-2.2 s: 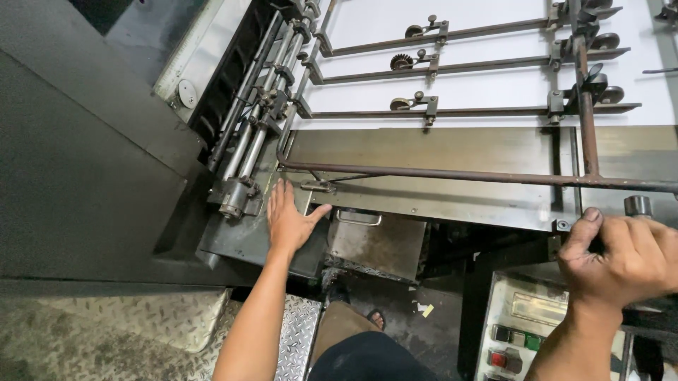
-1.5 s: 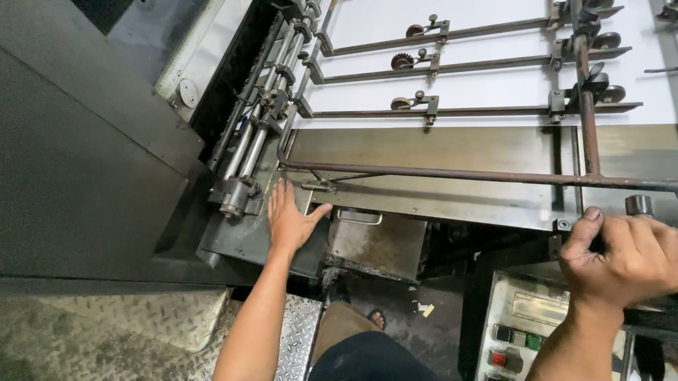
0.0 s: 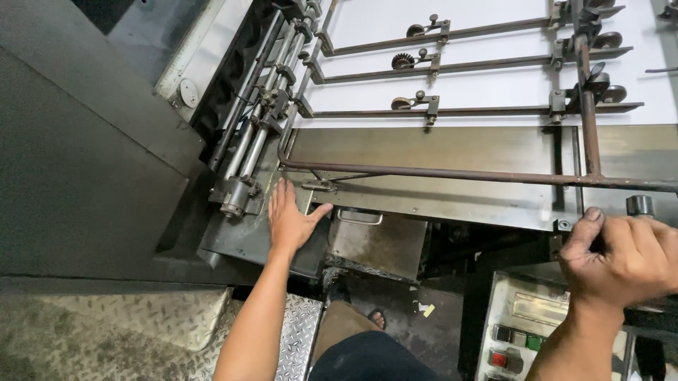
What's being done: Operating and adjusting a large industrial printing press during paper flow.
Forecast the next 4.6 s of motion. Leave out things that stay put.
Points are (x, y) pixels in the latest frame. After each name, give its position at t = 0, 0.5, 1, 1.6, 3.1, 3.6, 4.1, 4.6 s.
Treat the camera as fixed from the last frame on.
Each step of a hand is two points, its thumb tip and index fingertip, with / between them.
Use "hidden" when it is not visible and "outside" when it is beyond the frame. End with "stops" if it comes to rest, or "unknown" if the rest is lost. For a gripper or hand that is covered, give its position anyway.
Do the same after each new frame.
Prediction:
right hand: (604, 235)/(600, 245) (605, 236)/(601, 242) (606, 233)/(601, 244) (609, 235)/(601, 239) (605, 229)/(605, 238) (606, 229)/(606, 235) (605, 227)/(607, 233) (612, 221)/(611, 233)

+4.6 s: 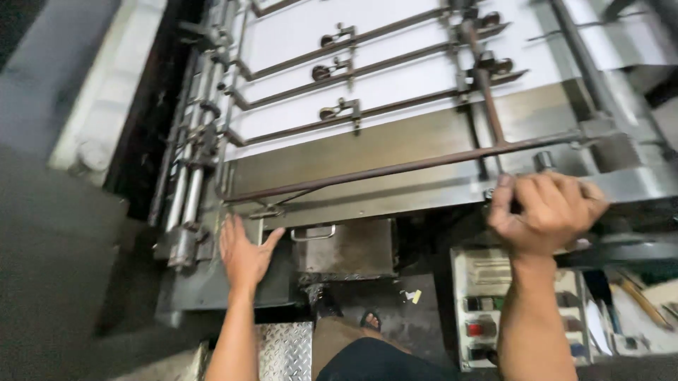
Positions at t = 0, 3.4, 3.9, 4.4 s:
left hand: (283, 233)/(235, 216) (260, 241)/(218, 227) (270, 240)/(224, 226) (273, 237)/(227, 218)

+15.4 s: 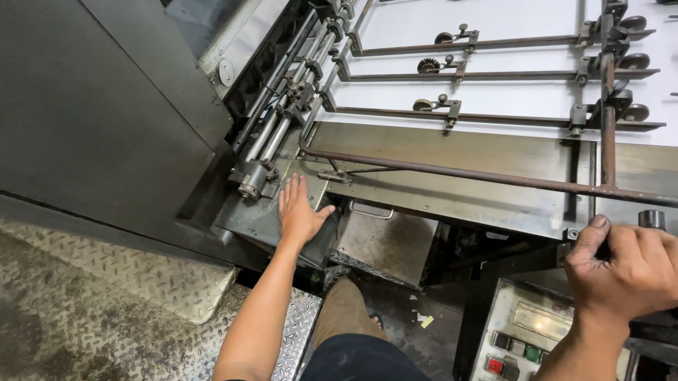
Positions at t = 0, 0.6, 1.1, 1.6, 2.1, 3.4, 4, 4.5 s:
right hand: (610, 244)/(603, 252) (613, 248)/(608, 258) (620, 223)/(623, 242) (624, 225)/(625, 243) (618, 219)/(623, 238) (606, 235)/(607, 246) (604, 247)/(601, 257) (602, 247)/(599, 256)

